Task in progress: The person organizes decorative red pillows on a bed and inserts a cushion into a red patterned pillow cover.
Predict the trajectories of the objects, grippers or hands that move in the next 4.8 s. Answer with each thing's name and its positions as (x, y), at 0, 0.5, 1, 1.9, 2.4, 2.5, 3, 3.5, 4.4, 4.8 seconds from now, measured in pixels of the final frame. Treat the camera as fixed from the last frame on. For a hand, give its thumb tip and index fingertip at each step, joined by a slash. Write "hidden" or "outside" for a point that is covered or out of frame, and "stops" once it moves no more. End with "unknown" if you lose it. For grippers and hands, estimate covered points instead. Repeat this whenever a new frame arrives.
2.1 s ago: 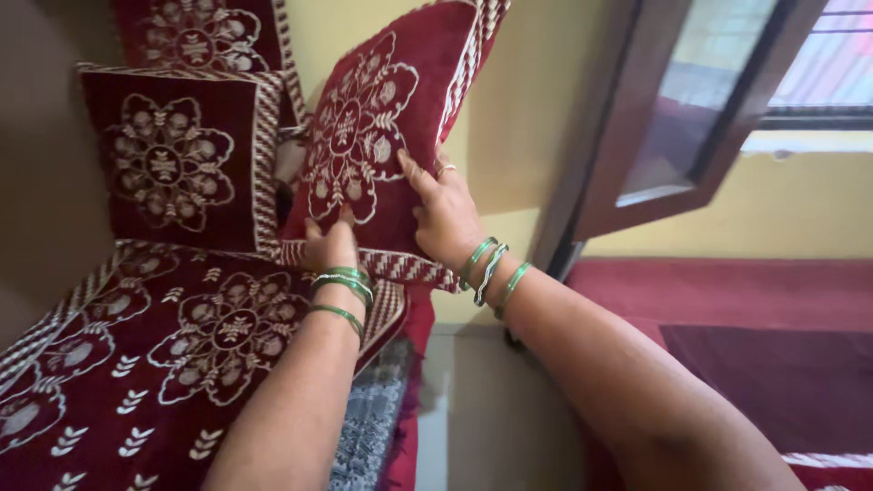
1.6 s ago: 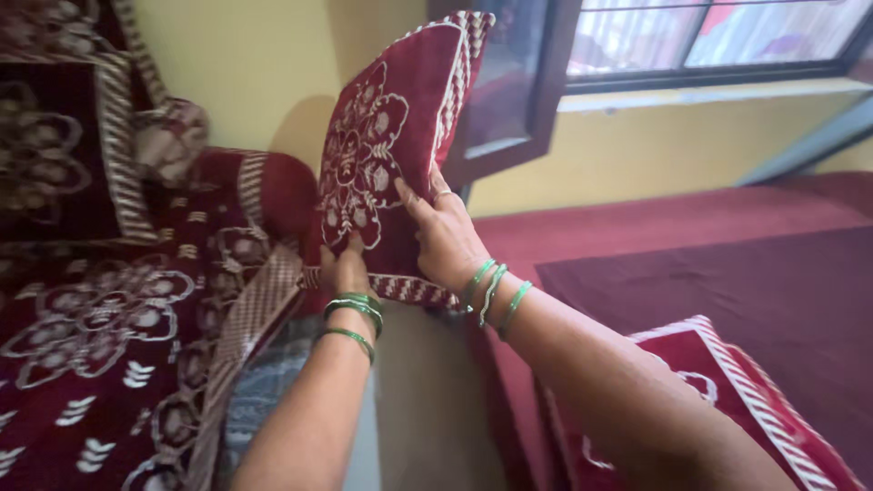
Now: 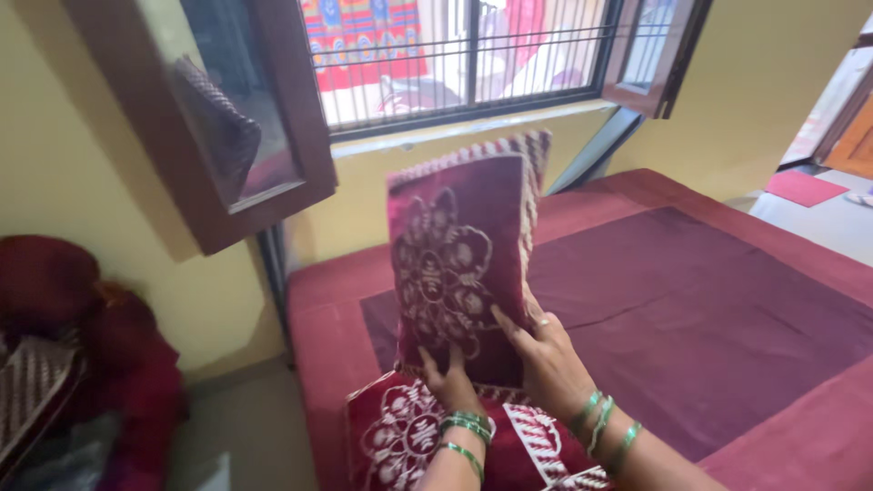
red embroidered pillow: (457, 266) (591, 349) (577, 367) (591, 362) (568, 358) (568, 358) (568, 358) hidden hidden hidden
left hand: (454, 342)/(421, 344) (575, 385)/(536, 357) (581, 387)/(554, 358) (578, 402)/(561, 361) (450, 380)/(429, 323) (410, 375)/(387, 318) (190, 365)/(168, 301) outside outside outside
right hand: (528, 350)/(493, 305) (631, 411)/(645, 365) (619, 422)/(632, 382) (587, 395)/(572, 358) (453, 376)/(430, 327) (410, 376)/(390, 327) (176, 361)/(148, 297) outside outside outside

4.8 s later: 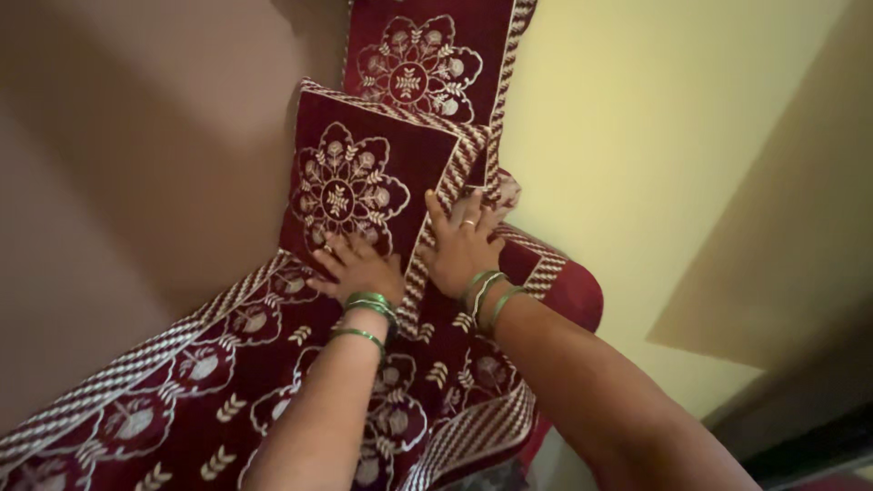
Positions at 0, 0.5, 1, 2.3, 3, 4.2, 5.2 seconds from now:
red embroidered pillow: (366, 198) (357, 213) (361, 215) (376, 219) (398, 231) (490, 371) outside
left hand: (395, 254)/(347, 230) (365, 248)/(314, 238) (373, 254)/(323, 237) (436, 253)/(403, 215) (463, 267)/(444, 228) (581, 401)/(560, 332) outside
right hand: (419, 250)/(431, 192) (404, 231)/(427, 159) (412, 236)/(433, 164) (441, 229)/(440, 175) (457, 249)/(468, 193) (572, 359)/(593, 300) outside

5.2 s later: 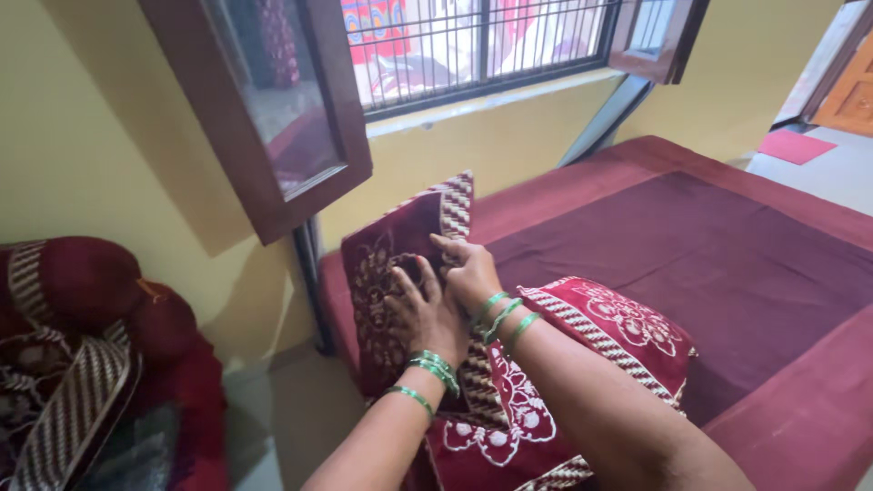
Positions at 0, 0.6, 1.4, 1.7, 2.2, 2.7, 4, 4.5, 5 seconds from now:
red embroidered pillow: (402, 293) (493, 275) (514, 312) (516, 315) (515, 310) (535, 294) (482, 293) stops
left hand: (460, 301)/(421, 259) (564, 278)/(549, 245) (560, 315)/(554, 296) (560, 316)/(554, 298) (552, 327)/(549, 296) (535, 329)/(536, 294) (288, 344)/(282, 295) (134, 335)/(128, 300) (39, 320)/(27, 292)
right hand: (448, 271)/(436, 237) (559, 269)/(563, 240) (556, 315)/(572, 296) (555, 314)/(573, 294) (551, 313)/(572, 290) (539, 310)/(558, 285) (296, 317)/(308, 286) (146, 317)/(161, 288) (44, 304)/(58, 276)

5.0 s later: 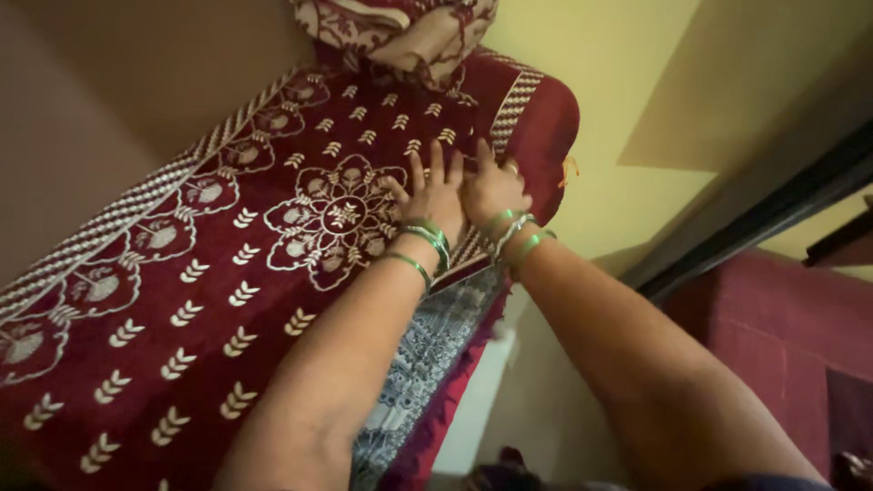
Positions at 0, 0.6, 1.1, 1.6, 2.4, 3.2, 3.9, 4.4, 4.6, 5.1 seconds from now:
red embroidered pillow: hidden outside outside outside outside (412, 23) (560, 213) outside outside outside
left hand: (454, 193)/(455, 149) (454, 92)/(451, 42) outside outside (443, 41)/outside (454, 135)/(429, 76) (543, 238)/(523, 185) (757, 390)/(733, 319) outside outside
right hand: (464, 175)/(485, 139) (459, 75)/(491, 29) outside outside outside (462, 96)/(484, 81) (561, 205)/(568, 192) (781, 342)/(790, 337) outside outside

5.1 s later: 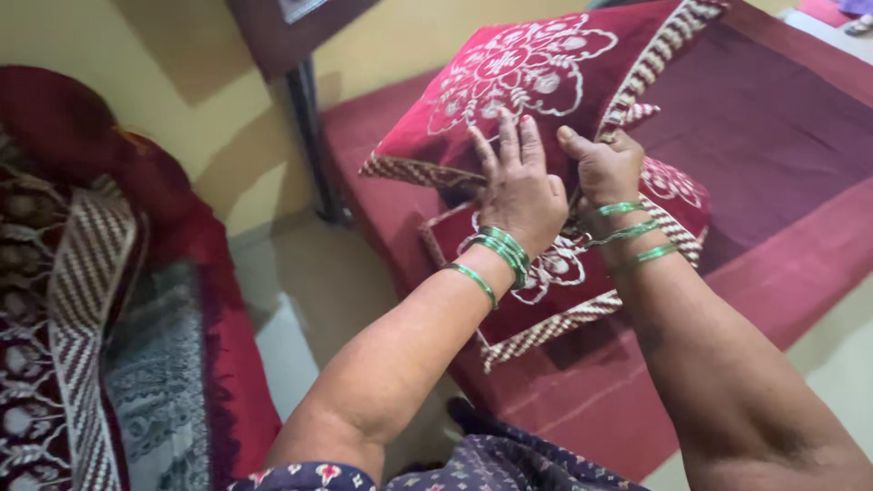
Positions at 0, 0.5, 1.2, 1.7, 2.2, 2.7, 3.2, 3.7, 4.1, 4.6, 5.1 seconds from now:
red embroidered pillow: (525, 85) (628, 161) (558, 190) (515, 197) (436, 215) (392, 214) (423, 232) (396, 222) (409, 223) (425, 233) (389, 211)
left hand: (551, 177)/(524, 116) (643, 285)/(627, 225) (565, 326)/(559, 267) (518, 327)/(521, 270) (453, 330)/(441, 274) (418, 319)/(393, 272) (442, 321)/(405, 278) (420, 309)/(384, 269) (428, 313)/(389, 273) (519, 256)/(484, 212) (515, 223)/(492, 194)
right hand: (563, 128)/(583, 132) (648, 246)/(653, 236) (572, 284)/(574, 276) (535, 289)/(537, 285) (481, 300)/(488, 311) (477, 270)/(509, 251) (511, 253)/(560, 214) (497, 239)/(515, 213) (514, 240)/(526, 213) (518, 256)/(526, 211) (522, 231)/(515, 187)

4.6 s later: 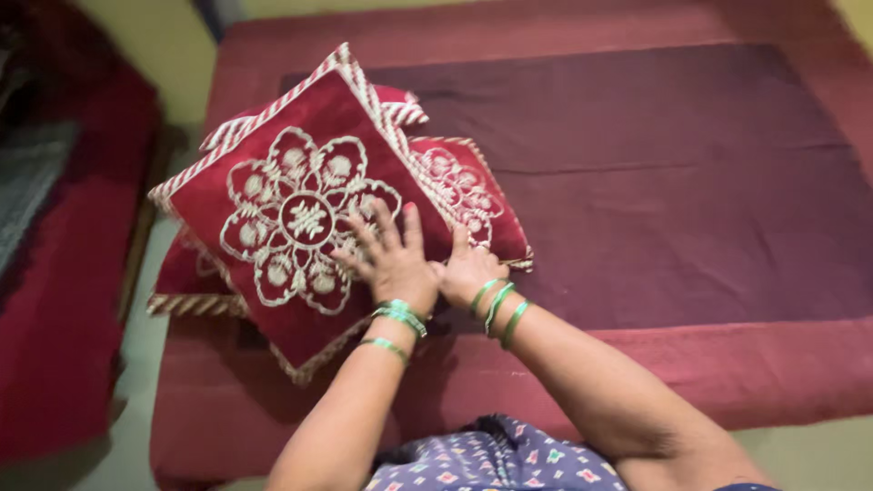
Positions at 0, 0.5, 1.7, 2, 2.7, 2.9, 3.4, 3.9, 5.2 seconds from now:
red embroidered pillow: (308, 215) (268, 181) stops
left hand: (433, 268)/(407, 210) (444, 231)/(430, 192) (425, 238)/(416, 193) (417, 244)/(414, 192) (397, 271)/(378, 229) (390, 276)/(365, 231) (375, 265)/(349, 219) (376, 266)/(343, 225) (359, 289)/(345, 219)
right hand: (431, 267)/(463, 222) (440, 242)/(455, 192) (426, 246)/(429, 191) (415, 225)/(415, 187) (407, 259)/(395, 204) (398, 259)/(384, 206) (382, 246)/(361, 196) (381, 249)/(357, 198) (404, 259)/(358, 208)

